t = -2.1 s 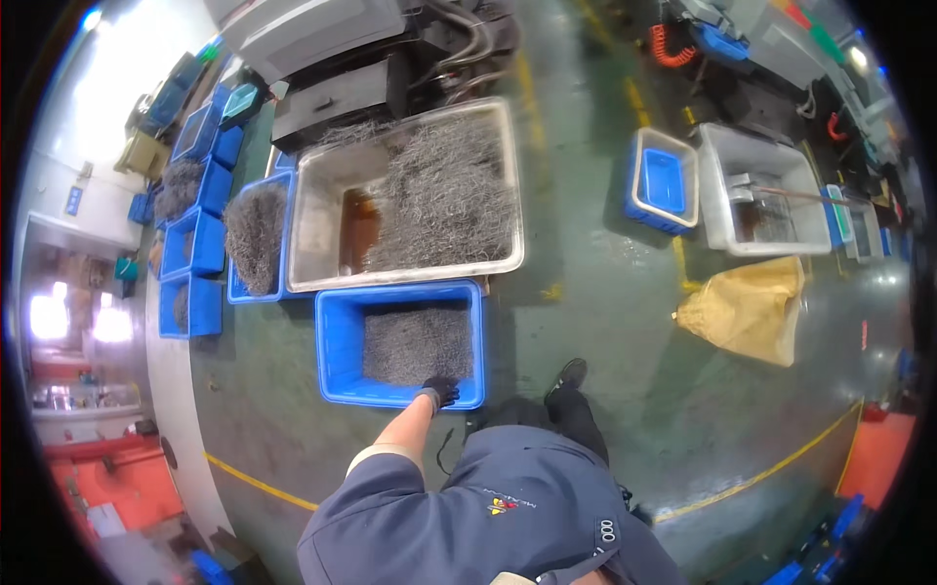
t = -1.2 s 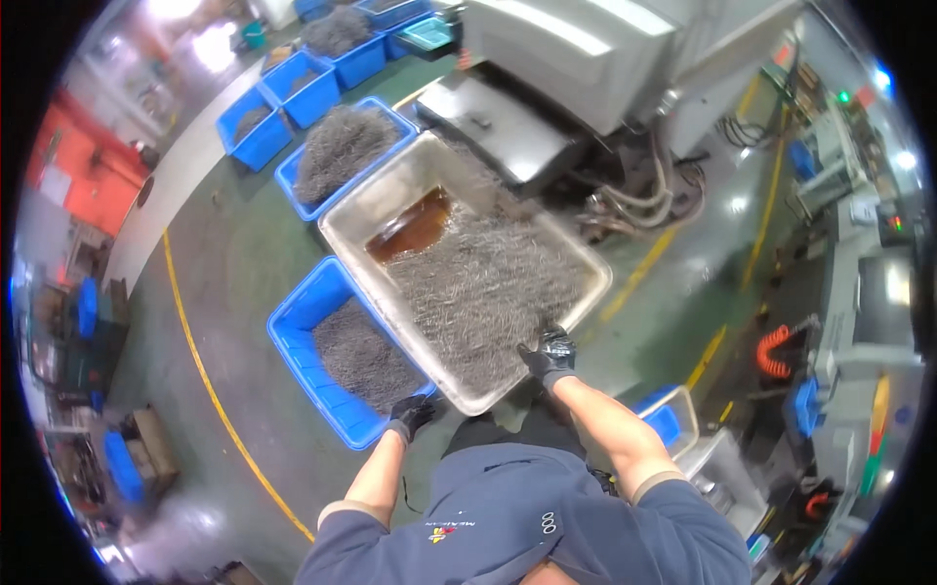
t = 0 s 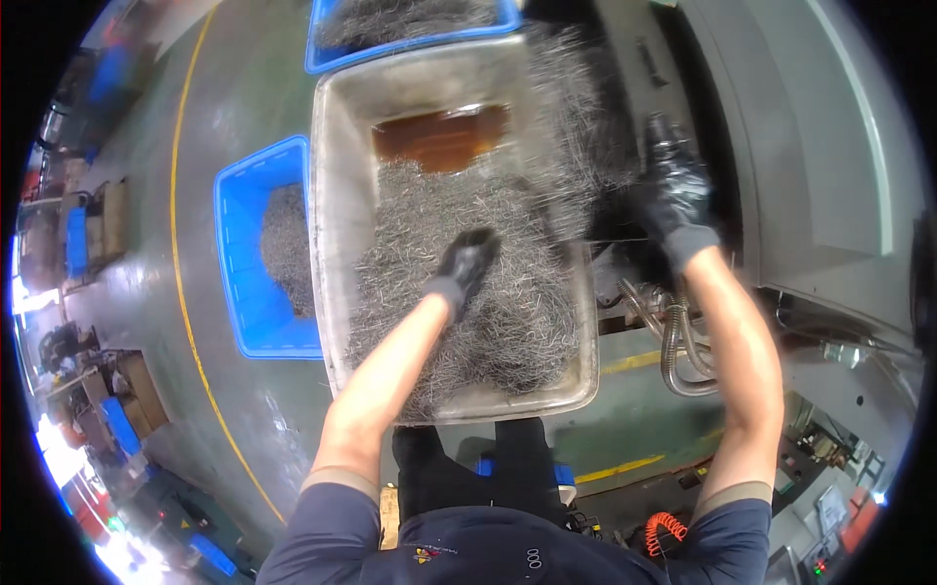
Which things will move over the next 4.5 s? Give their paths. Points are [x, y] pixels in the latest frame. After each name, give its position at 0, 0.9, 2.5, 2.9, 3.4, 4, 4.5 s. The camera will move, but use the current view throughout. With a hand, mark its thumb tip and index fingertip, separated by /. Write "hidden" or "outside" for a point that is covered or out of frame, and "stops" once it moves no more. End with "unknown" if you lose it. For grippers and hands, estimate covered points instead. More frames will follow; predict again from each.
dark metal chip tray cover: [656, 95] [727, 123] [725, 171] stops
tangled clump of metal shavings: [564, 102] [561, 97] [478, 406] [457, 363] [434, 349] [462, 354] [481, 342]
left hand: [498, 239]/[494, 236] [546, 91]/[534, 80] [461, 372]/[455, 318] [414, 352]/[420, 343] [391, 320]/[395, 309] [433, 341]/[411, 290] [461, 358]/[435, 302]
right hand: [658, 170]/[656, 116] [743, 144]/[733, 97] [545, 357]/[563, 313] [507, 376]/[518, 333] [506, 347]/[504, 323] [522, 357]/[519, 335] [527, 355]/[522, 337]

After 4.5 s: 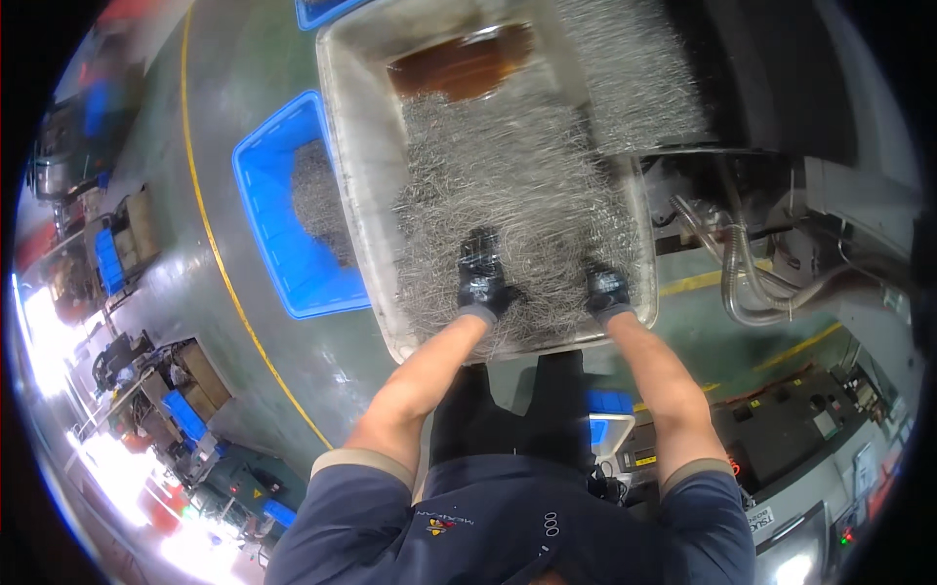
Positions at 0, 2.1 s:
tangled clump of metal shavings: [542, 271] [485, 283]
left hand: [522, 289]/[490, 231] [333, 406]/[346, 397]
right hand: [590, 282]/[584, 263] [535, 356]/[542, 361]

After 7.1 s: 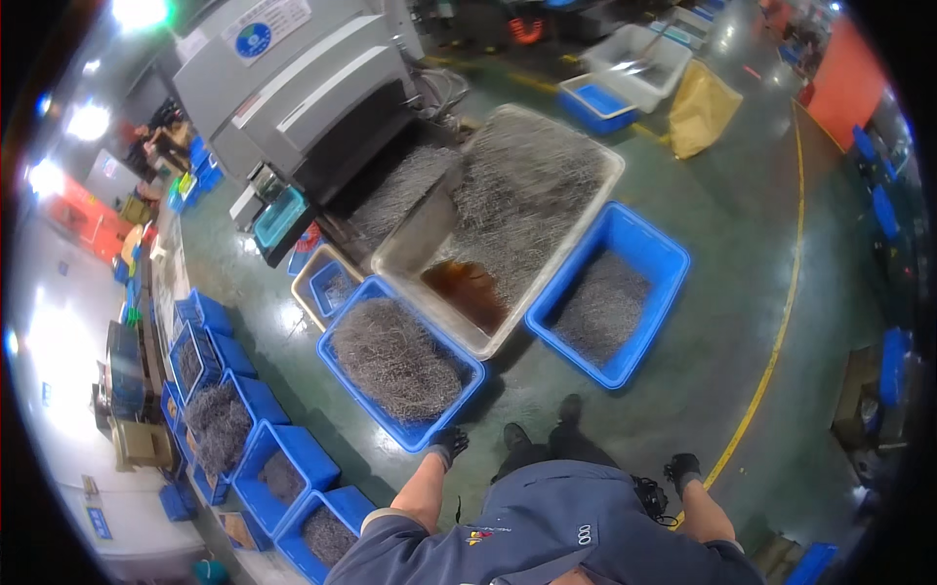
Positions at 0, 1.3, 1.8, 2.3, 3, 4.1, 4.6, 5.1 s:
left hand: [463, 436]/[466, 432] [537, 407]/[543, 411] [528, 401]/[532, 405] [561, 361]/[564, 368] [648, 294]/[650, 302] [689, 140]/[691, 147] [668, 102]/[671, 102] [683, 80]/[682, 82]
right hand: [664, 467]/[662, 460] [713, 418]/[718, 414] [715, 426]/[706, 439] [710, 451]/[717, 449] [766, 336]/[764, 343] [789, 216]/[789, 218] [786, 175]/[784, 178] [769, 126]/[770, 126]

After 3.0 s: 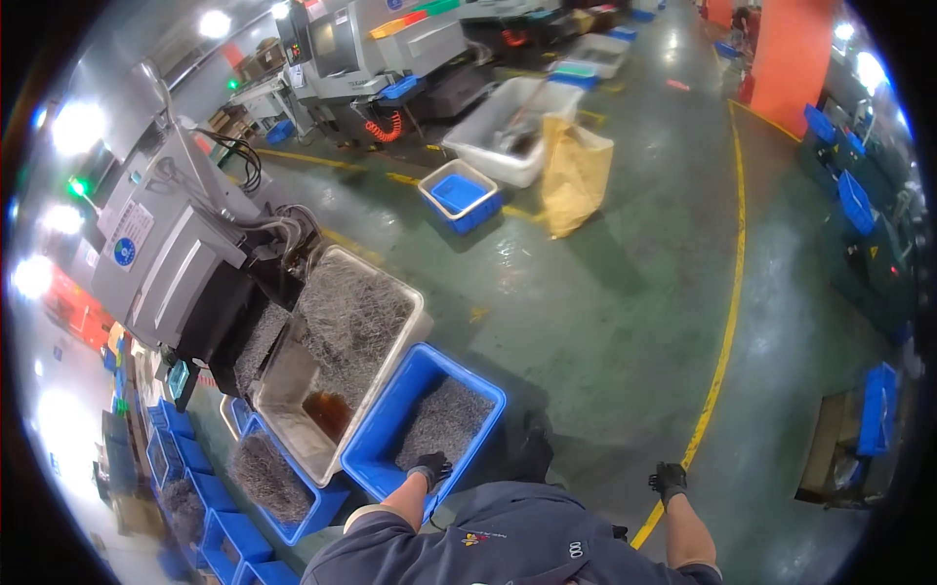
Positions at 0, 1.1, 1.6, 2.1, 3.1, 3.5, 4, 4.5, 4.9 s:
wooden block: hidden [581, 123] [581, 123] [581, 123] hidden hidden [572, 126] [561, 130] [578, 142]
left hand: [441, 451]/[448, 457] [542, 227]/[546, 235] [529, 175]/[533, 174] [560, 132]/[561, 133] [572, 99]/[574, 102] [580, 89]/[576, 87] [575, 94]/[577, 95] [568, 85]/[572, 86] [571, 85]/[574, 85]
right hand: [657, 468]/[655, 474] [721, 276]/[722, 278] [720, 211]/[718, 216] [698, 144]/[699, 144] [621, 100]/[623, 102] [607, 110]/[611, 115] [584, 131]/[585, 131] [577, 137]/[577, 136] [577, 142]/[580, 144]

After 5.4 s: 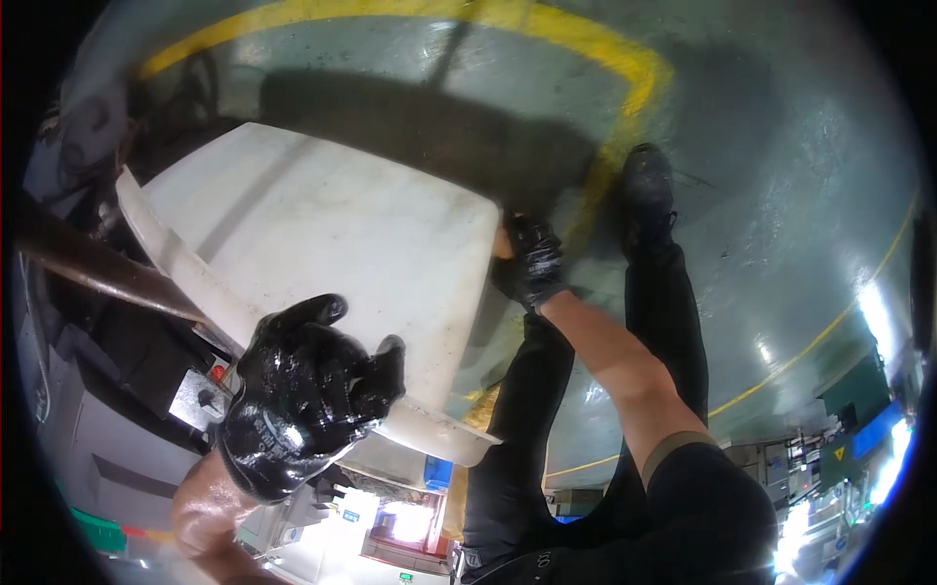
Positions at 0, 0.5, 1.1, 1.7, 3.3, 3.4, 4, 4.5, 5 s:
large white plastic tub: [319, 275] [345, 287] [338, 318] stops
wooden-handled metal hoe: [103, 269] [103, 269] [253, 273] [410, 504] [423, 540] [424, 529] [433, 522] [446, 531] [424, 520]
left hand: [368, 367]/[389, 349] [396, 318]/[433, 267] [447, 510]/[420, 496] [639, 530]/[640, 516] [487, 511]/[484, 507] [463, 526]/[458, 524] [438, 518]/[437, 514] [440, 523]/[441, 521] [417, 513]/[419, 511]
right hand: [505, 253]/[511, 218] [511, 263]/[510, 238] [192, 126]/[200, 104] [511, 524]/[516, 519] [487, 550]/[484, 549] [481, 540]/[479, 539] [465, 535]/[457, 533] [506, 551]/[505, 548] [479, 524]/[481, 521]

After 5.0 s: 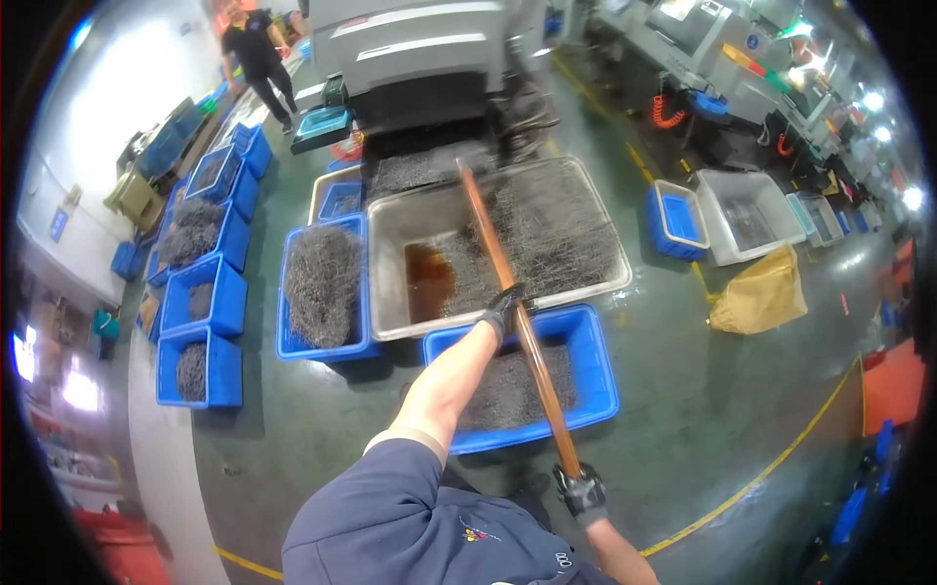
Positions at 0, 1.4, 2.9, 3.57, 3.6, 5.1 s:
wooden-handled metal hoe: [515, 307] [513, 302] [543, 243] [526, 275] [530, 282] [533, 249]
loose pile of metal shavings: [427, 167] [435, 156] [458, 172] [489, 215] [489, 215] hidden
left hand: [521, 285]/[524, 294] [535, 327]/[533, 337] [545, 221]/[541, 235] [521, 241]/[518, 253] [534, 251]/[531, 264] [546, 211]/[547, 218]
right hand: [560, 475]/[571, 471] [545, 485]/[554, 497] [671, 414]/[678, 420] [596, 448]/[608, 458] [603, 472]/[616, 480] [528, 475]/[532, 480]

